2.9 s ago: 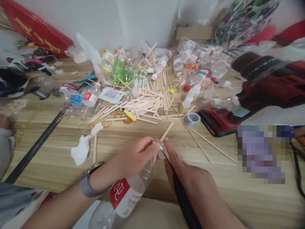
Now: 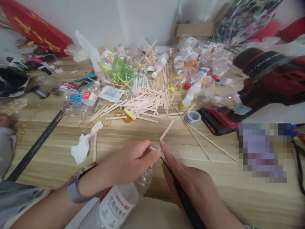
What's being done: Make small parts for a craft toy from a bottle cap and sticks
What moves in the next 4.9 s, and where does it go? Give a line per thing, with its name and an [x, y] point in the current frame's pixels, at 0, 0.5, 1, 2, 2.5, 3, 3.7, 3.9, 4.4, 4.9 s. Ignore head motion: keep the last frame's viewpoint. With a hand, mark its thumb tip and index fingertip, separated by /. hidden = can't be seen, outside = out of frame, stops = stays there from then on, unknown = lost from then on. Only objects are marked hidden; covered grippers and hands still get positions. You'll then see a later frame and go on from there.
black-handled scissors: [178, 186] [178, 187] [180, 183] [180, 186] [180, 188] [178, 190] [178, 189] [177, 189] [184, 188] [170, 182]
thin white plastic cap ring: [154, 149] [153, 150] hidden hidden hidden hidden hidden hidden [148, 177] [150, 166]
left hand: [160, 149]/[152, 163] [159, 149]/[156, 162] [158, 149]/[154, 162] [159, 149]/[157, 164] [160, 153]/[161, 165] unknown
right hand: [169, 164]/[162, 141] [166, 165]/[161, 141] [166, 161]/[157, 142] [167, 166]/[163, 142] [168, 168]/[161, 145] [171, 168]/[160, 147] [170, 169]/[161, 146] [171, 169]/[161, 147] [173, 168]/[160, 149] [161, 167]/[155, 167]

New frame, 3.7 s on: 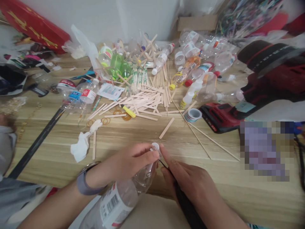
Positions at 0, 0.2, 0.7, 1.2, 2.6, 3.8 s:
black-handled scissors: [177, 188] [176, 188] [184, 187] [169, 181] [167, 182] [161, 182]
thin white plastic cap ring: hidden hidden [147, 176] [150, 164] [149, 156] [151, 156]
left hand: [160, 151]/[160, 163] [160, 152]/[160, 164] [163, 153]/[155, 166] [163, 144]/[157, 155] [152, 155]/[153, 162] [154, 154]/[155, 161]
right hand: [169, 168]/[161, 144] [171, 167]/[161, 146] [173, 167]/[160, 148] [160, 166]/[154, 165] [164, 168]/[151, 151] [172, 174]/[154, 145]

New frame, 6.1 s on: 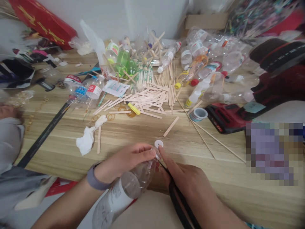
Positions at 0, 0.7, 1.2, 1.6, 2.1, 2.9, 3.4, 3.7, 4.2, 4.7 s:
clear plastic bottle with red and white label: [122, 193] [119, 194] [120, 194] [123, 192] [119, 196] [122, 192] [123, 192] [123, 192] [124, 183] [126, 142]
black-handled scissors: [173, 184] [173, 188] [175, 186] [175, 186] [175, 191] [176, 182] [176, 183] [184, 184] [191, 165] [188, 150]
thin white plastic cap ring: [156, 155] [155, 159] [155, 157] [156, 158] [156, 162] [156, 153] [160, 156] stops
left hand: [158, 152]/[160, 158] [160, 155]/[159, 166] [160, 157]/[160, 164] [158, 157]/[163, 162] [161, 158]/[162, 169] [159, 153]/[158, 154] unknown
right hand: [174, 175]/[162, 142] [177, 182]/[153, 153] [175, 176]/[156, 151] [175, 175]/[155, 154] [179, 174]/[155, 151] [169, 166]/[157, 146] [175, 168]/[160, 149] [173, 166]/[163, 154] [193, 150]/[183, 139] [184, 144]/[180, 128]

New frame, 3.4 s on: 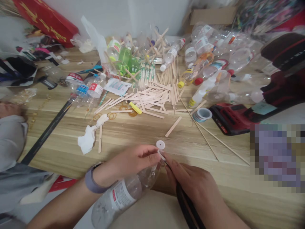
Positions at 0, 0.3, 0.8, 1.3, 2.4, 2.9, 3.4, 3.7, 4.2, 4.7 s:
clear plastic bottle with red and white label: [123, 194] [124, 194] [125, 184] [127, 143] [140, 145] [144, 141] [147, 141] [146, 142] [139, 133] [147, 136]
black-handled scissors: [179, 186] [187, 187] [193, 166] [191, 151] [197, 152] stops
right hand: [177, 171]/[162, 150] [175, 168]/[165, 156] [196, 152]/[186, 140] [186, 145]/[182, 129] [154, 169]/[139, 149] [152, 168]/[141, 143] [151, 166]/[136, 146] [151, 170]/[140, 151] [162, 161]/[159, 154] [157, 133]/[161, 140]

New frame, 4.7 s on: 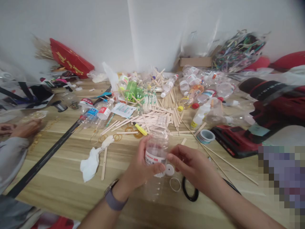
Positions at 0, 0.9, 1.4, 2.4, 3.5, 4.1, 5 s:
clear plastic bottle with red and white label: [156, 159] [127, 137] [124, 133] [121, 144] stops
black-handled scissors: [196, 186] [204, 175] [202, 173] [217, 177] hidden [241, 157] [228, 157]
white bottle cap with a hole: [170, 170] [170, 170] [170, 170] [162, 159] [154, 147] stops
thin white plastic cap ring: [175, 184] [175, 184] [175, 184] [175, 184] [175, 184] [176, 167] [169, 158]
flat wooden craft stick: [183, 142] [183, 142] [183, 142] [183, 142] [178, 144] [189, 180] [184, 173]
left hand: [165, 165]/[152, 138] [129, 140]/[120, 124] [133, 140]/[129, 130] [160, 161]/[166, 156] [175, 162]/[177, 168] [178, 193]/[185, 180] [169, 177]/[170, 176]
right hand: [167, 155]/[171, 163] [211, 175]/[204, 169] [210, 175]/[205, 172] [210, 167]/[212, 166] unknown

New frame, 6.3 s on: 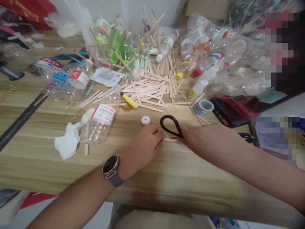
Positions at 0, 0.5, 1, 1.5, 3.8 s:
black-handled scissors: [178, 131] [171, 130] [170, 128] [172, 129] hidden
left hand: [163, 139]/[164, 142] [167, 151]/[166, 152] [169, 159]/[168, 153] [169, 158]/[168, 154] [184, 186]/[175, 191]
right hand: [188, 135]/[185, 137] [187, 133]/[184, 137] [180, 135]/[181, 134] [180, 135]/[183, 134] unknown

